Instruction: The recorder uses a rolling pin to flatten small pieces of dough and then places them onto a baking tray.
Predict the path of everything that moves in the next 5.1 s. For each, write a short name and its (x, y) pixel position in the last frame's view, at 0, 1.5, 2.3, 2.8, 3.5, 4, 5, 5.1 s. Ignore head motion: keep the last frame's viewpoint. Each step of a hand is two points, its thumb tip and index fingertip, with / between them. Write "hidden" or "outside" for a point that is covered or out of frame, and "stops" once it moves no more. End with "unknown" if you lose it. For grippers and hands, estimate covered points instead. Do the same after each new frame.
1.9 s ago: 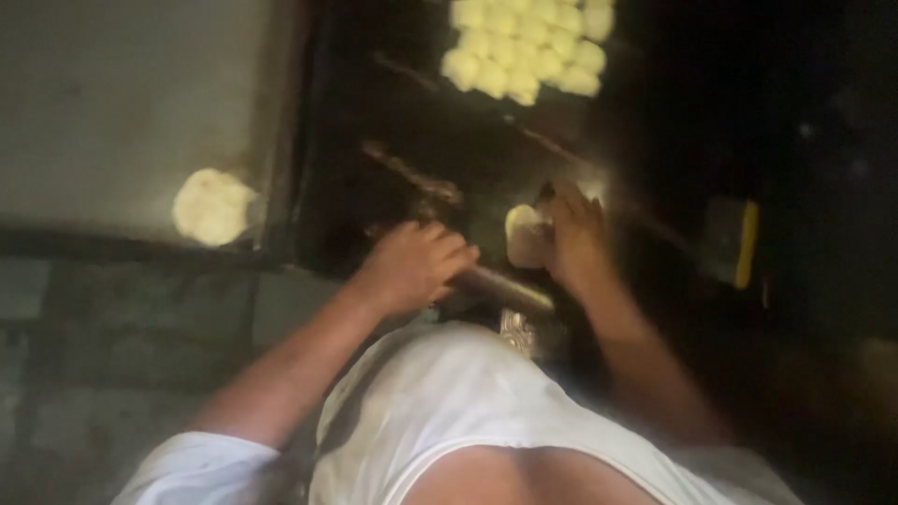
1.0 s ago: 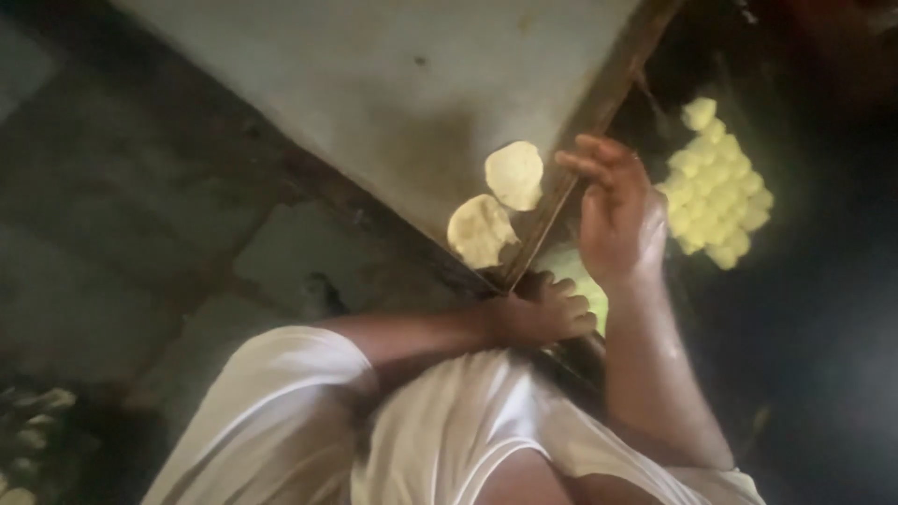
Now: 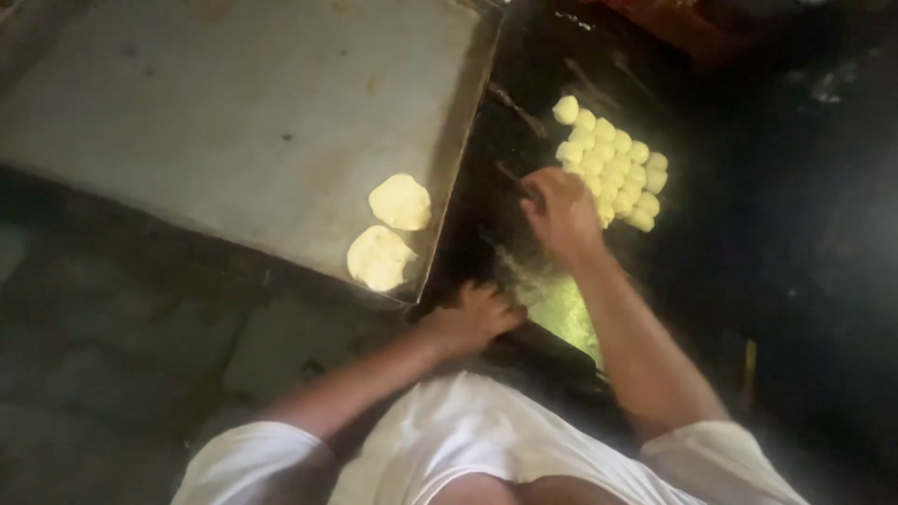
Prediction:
wooden rolling pin: (528, 334) (535, 281) (504, 336) (523, 325) (515, 325) (506, 274) (533, 307) (537, 313)
pale dough piece: (568, 182) (551, 317) (580, 321) (425, 127) (408, 154) stops
pale dough piece: (588, 204) (588, 204) (588, 204) (588, 204) (588, 190) (579, 312) (569, 296) (569, 296)
left hand: (497, 330)/(525, 311) (535, 263)/(515, 235) (475, 350)/(501, 311) (490, 297)/(508, 291) (489, 340)/(506, 300) (498, 296)/(481, 264) (519, 327)/(528, 284) (515, 330)/(529, 292)
right hand: (526, 202)/(528, 181) (622, 289)/(623, 282) (589, 319)/(596, 308) (463, 153)/(446, 132) (587, 197)/(590, 176) (587, 338)/(611, 294) (624, 316)/(621, 307) (605, 305)/(608, 290)

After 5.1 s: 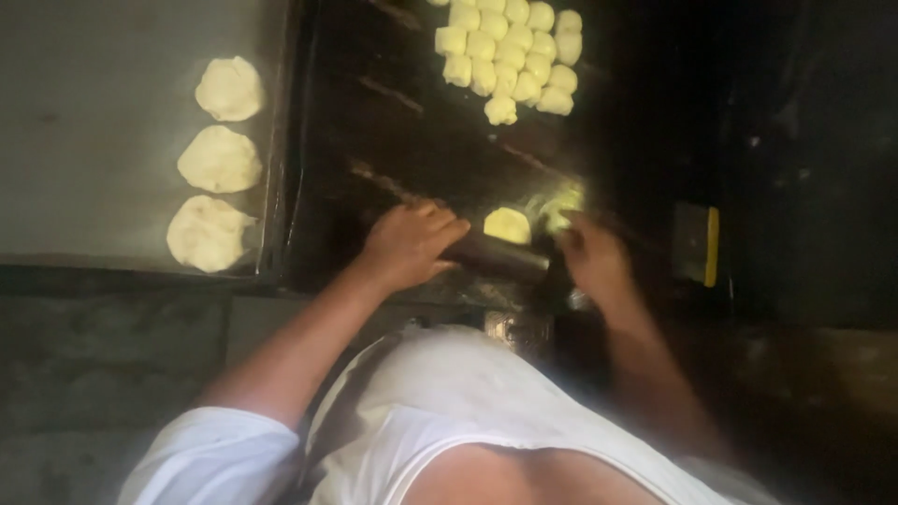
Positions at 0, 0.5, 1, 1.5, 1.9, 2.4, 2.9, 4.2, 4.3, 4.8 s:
wooden rolling pin: (474, 248) (453, 262) (458, 268) (450, 268) (425, 250) (421, 195) (459, 195) (463, 266) (465, 265) (444, 258)
pale dough piece: (507, 226) (412, 152) outside stops
pale dough piece: (501, 109) (501, 109) (501, 109) (501, 109) (564, 152) (503, 240) (487, 230) outside outside outside
left hand: (452, 271)/(462, 224) (421, 281)/(437, 240) (418, 270)/(447, 238) (413, 279)/(436, 244) (414, 274)/(410, 225) (414, 225)/(387, 182) (451, 179)/(427, 160) (429, 269)/(449, 231) (431, 268)/(452, 239) (413, 276)/(433, 238)
right hand: (560, 228)/(562, 210) (447, 127)/(442, 104) outside (498, 11)/outside (553, 149)/(582, 119) (472, 294)/(488, 239) (566, 173)/(563, 164) outside outside outside

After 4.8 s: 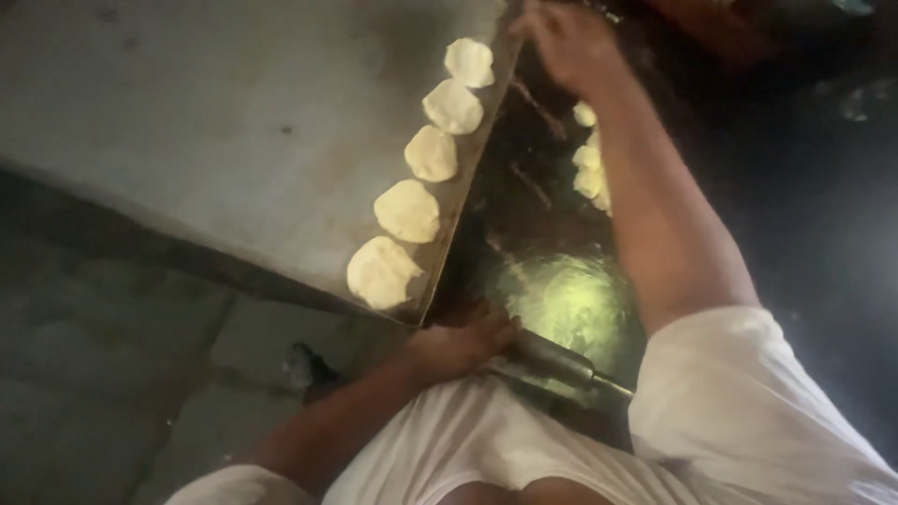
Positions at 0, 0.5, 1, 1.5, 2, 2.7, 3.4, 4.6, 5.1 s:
wooden rolling pin: (526, 348) (513, 344) (507, 290) (541, 318) (528, 366) (531, 363) (526, 360) (531, 336) (528, 349)
pale dough piece: (586, 184) (639, 252) (579, 345) (568, 348) (568, 348) (508, 81) (500, 84) stops
pale dough piece: (585, 159) (585, 159) (585, 159) (585, 159) (585, 159) (581, 159) (577, 159) (667, 389) (667, 389)
left hand: (493, 359)/(517, 327) (493, 357)/(500, 316) (491, 315)/(480, 272) (543, 321)/(525, 288) (501, 381)/(519, 338) (492, 380)/(520, 339) (487, 371)/(512, 335) (519, 357)/(526, 313) (516, 367)/(530, 325)
right hand: (533, 16)/(520, 33) (636, 254)/(654, 229) (542, 385)/(559, 340) (627, 323)/(626, 316) (590, 350)/(591, 338) (523, 69)/(540, 49) (572, 167)/(573, 131) (609, 370)/(598, 354) (603, 369)/(602, 356)

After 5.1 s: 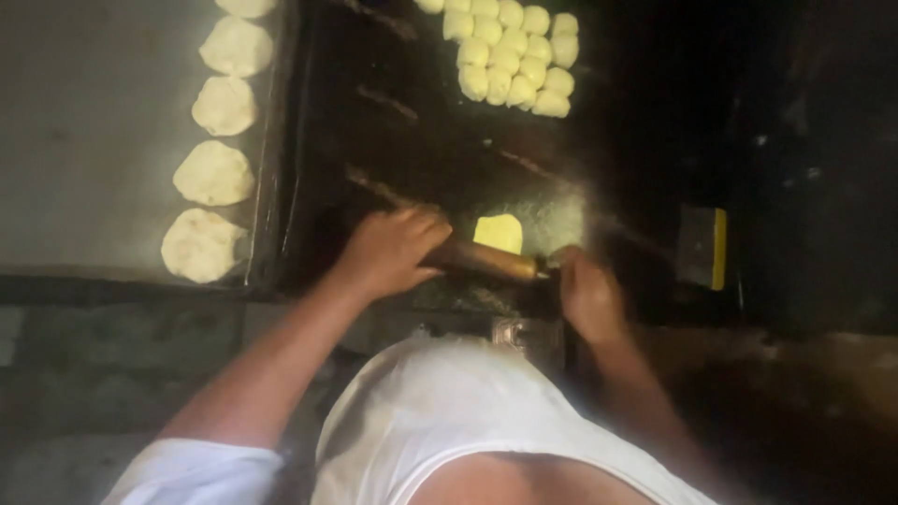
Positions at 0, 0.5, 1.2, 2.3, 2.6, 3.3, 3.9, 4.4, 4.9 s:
wooden rolling pin: (463, 254) (443, 278) (435, 281) (449, 256) (413, 179) (455, 232) (445, 258) (437, 277) (379, 272)
pale dough piece: (498, 234) (487, 234) outside (107, 197) stops
pale dough piece: (429, 3) (429, 3) (429, 3) outside (472, 221) (482, 243) (482, 243) (488, 251) (59, 91)
left hand: (438, 274)/(447, 224) (407, 296)/(433, 252) (414, 248)/(435, 224) (413, 276)/(427, 230) (412, 216)/(389, 175) (431, 247)/(417, 199) (413, 277)/(426, 228) (410, 283)/(430, 233) (379, 243)/(399, 216)
right hand: (573, 264)/(571, 250) (538, 237)/(540, 227) (175, 144)/(124, 130) outside (520, 225)/(518, 194) (567, 259)/(561, 233) (534, 247)/(531, 233) (536, 229)/(538, 219) (212, 126)/(186, 111)

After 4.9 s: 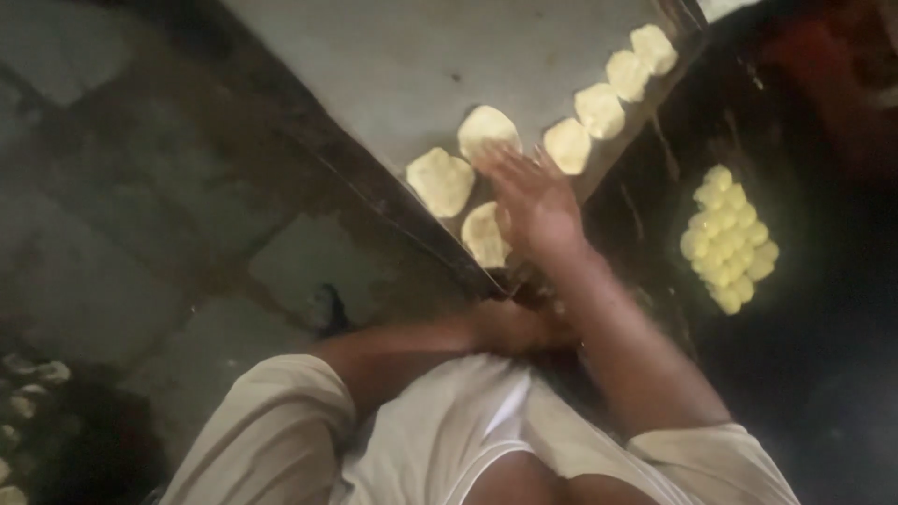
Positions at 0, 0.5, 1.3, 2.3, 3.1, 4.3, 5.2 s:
wooden rolling pin: (558, 358) (555, 377) (576, 302) (577, 366) (586, 372) (575, 372) (593, 354)
pale dough piece: (488, 135) (500, 207) stops
pale dough piece: (695, 245) (695, 245) (617, 377) (604, 356) (612, 218) (533, 169) (533, 169)
pale dough piece: (706, 265) (706, 265) (706, 265) (706, 265) (706, 265) (730, 281) (661, 401)
left hand: (578, 338)/(597, 322) (519, 355)/(551, 342) (550, 319)/(553, 284) (554, 371)/(586, 341) (549, 359)/(584, 348) (538, 375)/(567, 346) (560, 353)/(574, 308)
right hand: (508, 184)/(497, 162) (550, 126)/(533, 108) (618, 389)/(639, 365) (637, 402)/(638, 393) (641, 217)/(648, 195) (716, 283)/(737, 262) (672, 405)/(665, 400)

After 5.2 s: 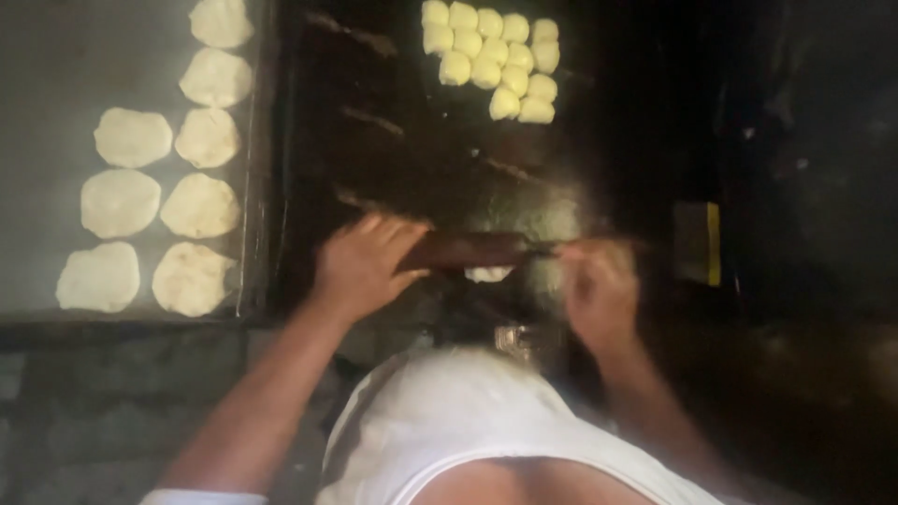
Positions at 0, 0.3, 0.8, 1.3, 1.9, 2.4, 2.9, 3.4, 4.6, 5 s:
wooden rolling pin: (452, 251) (459, 202) (453, 298) (467, 281) (465, 310) (457, 301) (407, 219) (435, 250) (463, 279) (445, 298)
pale dough piece: (488, 272) (488, 272) (489, 252) (264, 113) (132, 24) (157, 57) stops
pale dough piece: (504, 104) (504, 104) (504, 104) (504, 104) (504, 104) (556, 89) (500, 253) (492, 268) (431, 178) outside
left hand: (418, 270)/(406, 216) (441, 204)/(424, 181) (426, 310)/(445, 265) (428, 288)/(447, 256) (433, 306)/(449, 280) (424, 319)/(444, 279) (403, 247)/(378, 212) (419, 268)/(398, 223) (430, 298)/(442, 256) (401, 269)/(427, 261)
right hand: (566, 255)/(561, 253) (576, 185)/(575, 181) (525, 245)/(539, 208) (372, 91)/(367, 59) (226, 90)/(205, 35) (564, 112)/(560, 90) (490, 272)/(507, 224) (535, 271)/(527, 254) (456, 167)/(451, 142) outside

